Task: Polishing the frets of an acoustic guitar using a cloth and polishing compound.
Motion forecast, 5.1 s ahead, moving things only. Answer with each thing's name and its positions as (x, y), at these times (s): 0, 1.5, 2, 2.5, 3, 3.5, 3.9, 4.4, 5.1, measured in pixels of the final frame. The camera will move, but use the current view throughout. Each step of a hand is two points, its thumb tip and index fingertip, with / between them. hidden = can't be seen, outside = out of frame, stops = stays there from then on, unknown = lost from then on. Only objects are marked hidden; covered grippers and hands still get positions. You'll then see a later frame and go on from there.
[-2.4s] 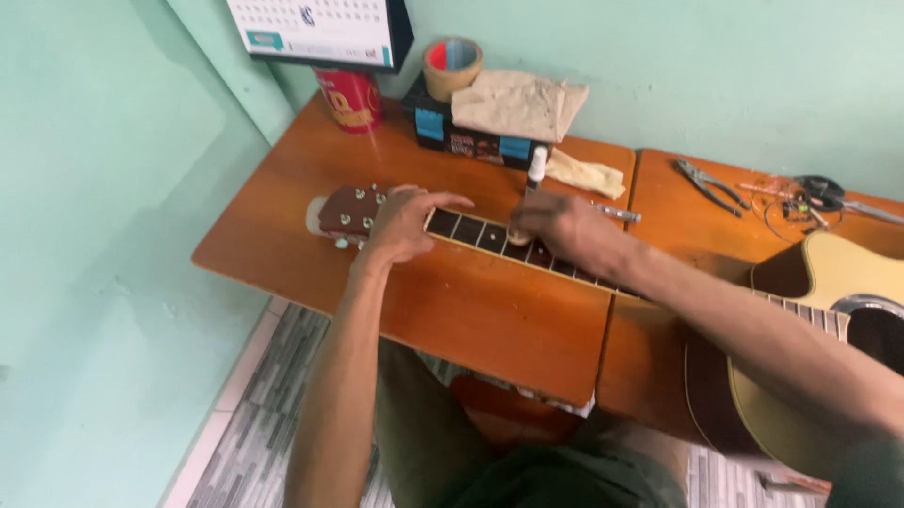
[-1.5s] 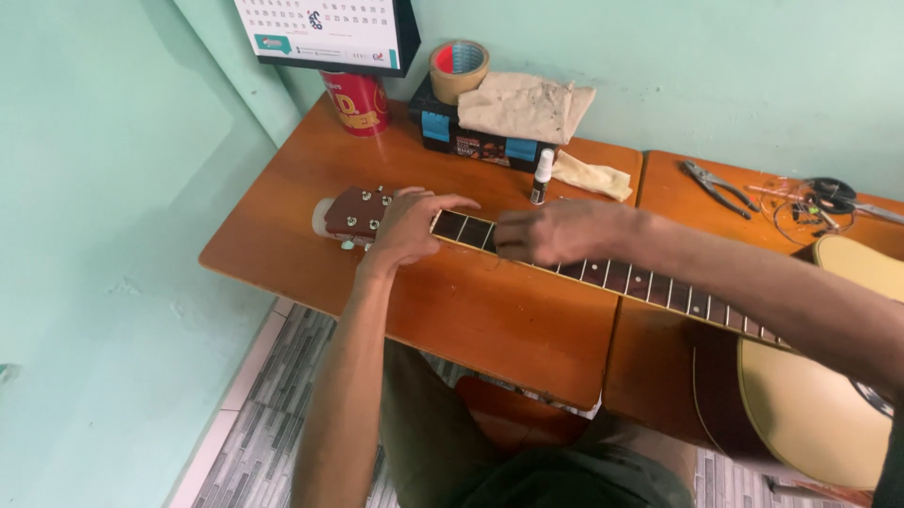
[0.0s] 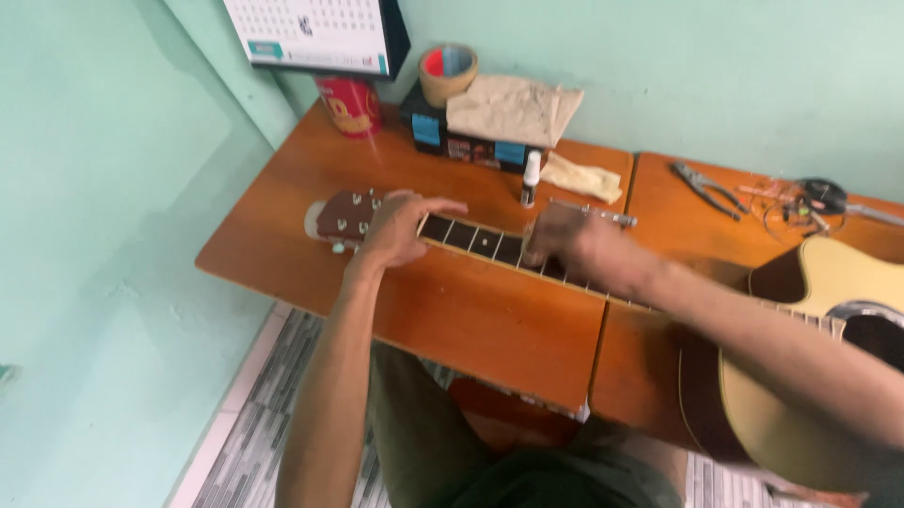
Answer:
small beige polishing cloth: (531, 254) (516, 250) (530, 251) (523, 260) (524, 252) (532, 252) (528, 258) (523, 273) (523, 247)
right hand: (535, 256)/(534, 260) (539, 255)/(531, 254) (541, 257)/(540, 264) (524, 251)/(524, 263) (525, 246)/(524, 250) (529, 256)/(524, 220) (531, 271)/(541, 263) (524, 273)/(529, 275) (527, 252)/(528, 248)

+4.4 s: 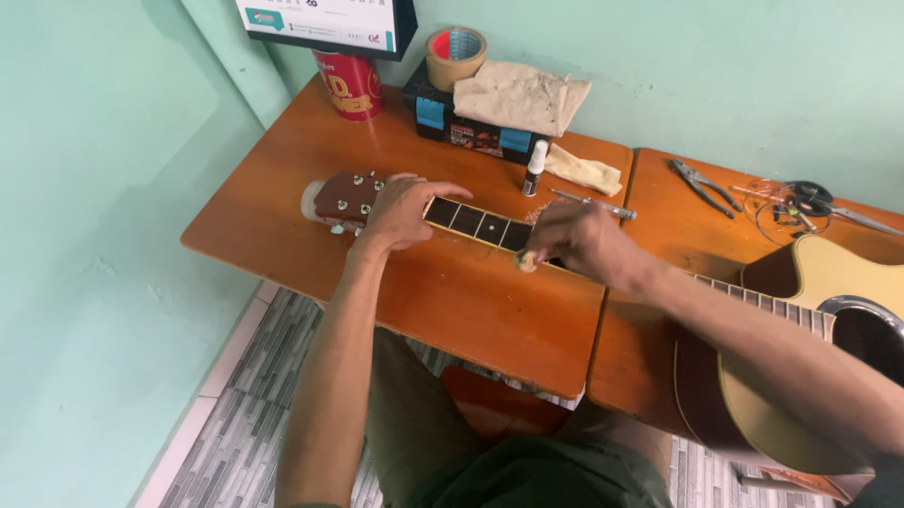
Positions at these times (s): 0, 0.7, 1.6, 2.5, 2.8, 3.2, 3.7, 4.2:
small beige polishing cloth: (527, 261) (528, 235) (543, 229) (532, 237) (529, 252) (526, 254) (523, 258) (538, 240)
right hand: (527, 261)/(533, 263) (532, 240)/(533, 236) (538, 223)/(531, 198) (530, 252)/(537, 255) (526, 262)/(526, 262) (535, 241)/(535, 253) (526, 256)/(527, 267) (535, 242)/(535, 242)

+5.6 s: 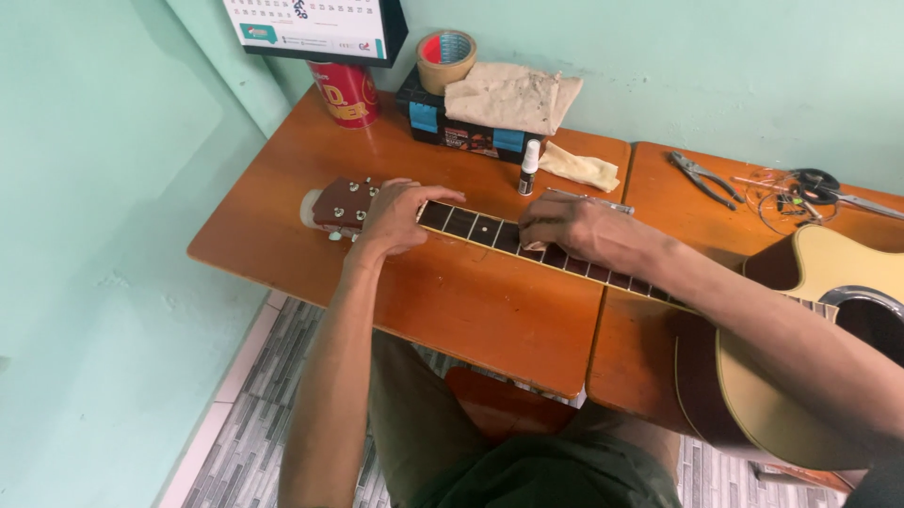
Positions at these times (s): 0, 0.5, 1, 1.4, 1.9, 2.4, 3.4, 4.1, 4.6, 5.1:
small beige polishing cloth: (534, 244) (530, 244) hidden hidden hidden (527, 237) (535, 238) (545, 248) (549, 246) (543, 265)
right hand: (533, 241)/(525, 242) (543, 242)/(526, 249) (541, 248)/(531, 253) (543, 239)/(533, 241) (542, 230)/(535, 227) (542, 240)/(539, 238) (524, 244)/(524, 230) (540, 253)/(542, 243) (550, 261)/(548, 241) (554, 261)/(545, 267)

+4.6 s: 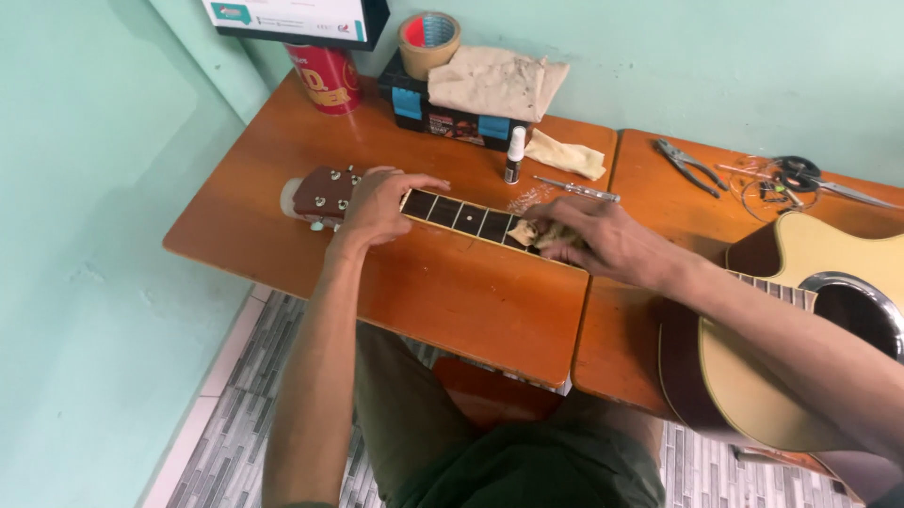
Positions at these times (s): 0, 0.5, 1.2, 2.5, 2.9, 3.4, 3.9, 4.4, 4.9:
small beige polishing cloth: (534, 234) (528, 254) (533, 228) (542, 231) (536, 267) (547, 259) (544, 243) (516, 230) (529, 230)
right hand: (535, 250)/(532, 229) (539, 250)/(530, 256) (549, 232)/(542, 237) (557, 228)/(541, 236) (548, 265)/(538, 269) (561, 263)/(552, 268) (550, 250)/(550, 251) (521, 240)/(524, 241) (544, 220)/(534, 239)

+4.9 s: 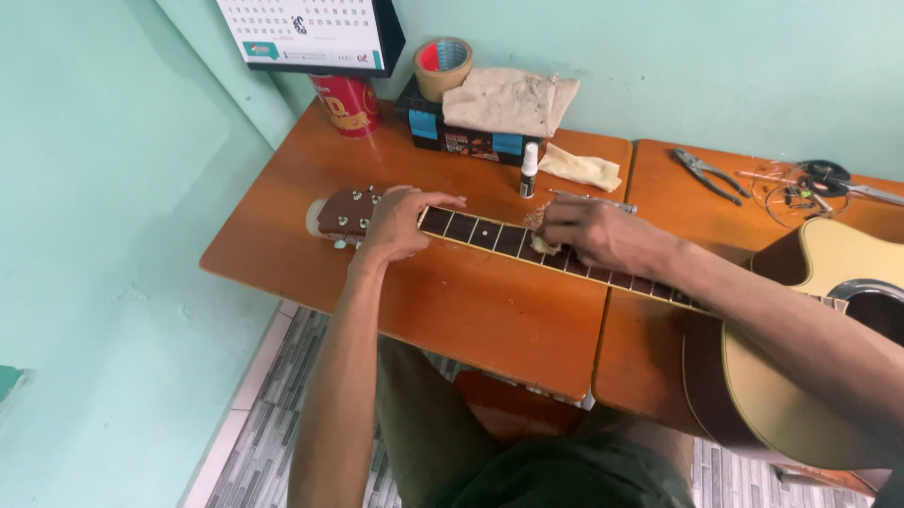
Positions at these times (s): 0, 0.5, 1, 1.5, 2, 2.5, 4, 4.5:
small beige polishing cloth: (544, 243) (571, 251) (559, 253) (550, 246) (535, 239) (541, 245) (596, 263) (608, 251)
right hand: (558, 233)/(549, 252) (595, 251)/(580, 264) (577, 266)/(565, 278) (556, 251)/(561, 258) (537, 243)/(538, 243) (555, 250)/(556, 260) (610, 280)/(608, 290) (617, 268)/(619, 275)

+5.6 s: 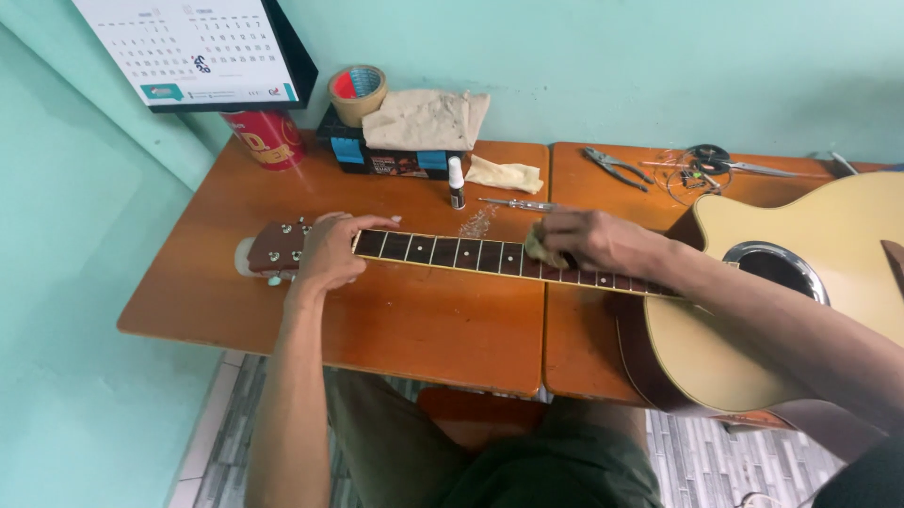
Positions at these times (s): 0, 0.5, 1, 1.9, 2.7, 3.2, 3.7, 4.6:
small beige polishing cloth: (541, 248) (514, 281) (497, 288) (537, 271) (537, 259) (543, 246) (546, 281) (539, 250)
right hand: (552, 253)/(552, 264) (518, 278)/(520, 292) (498, 286)/(504, 292) (555, 306)/(547, 298) (547, 271)/(547, 279) (554, 241)/(555, 254) (552, 286)/(551, 293) (549, 257)/(550, 266)

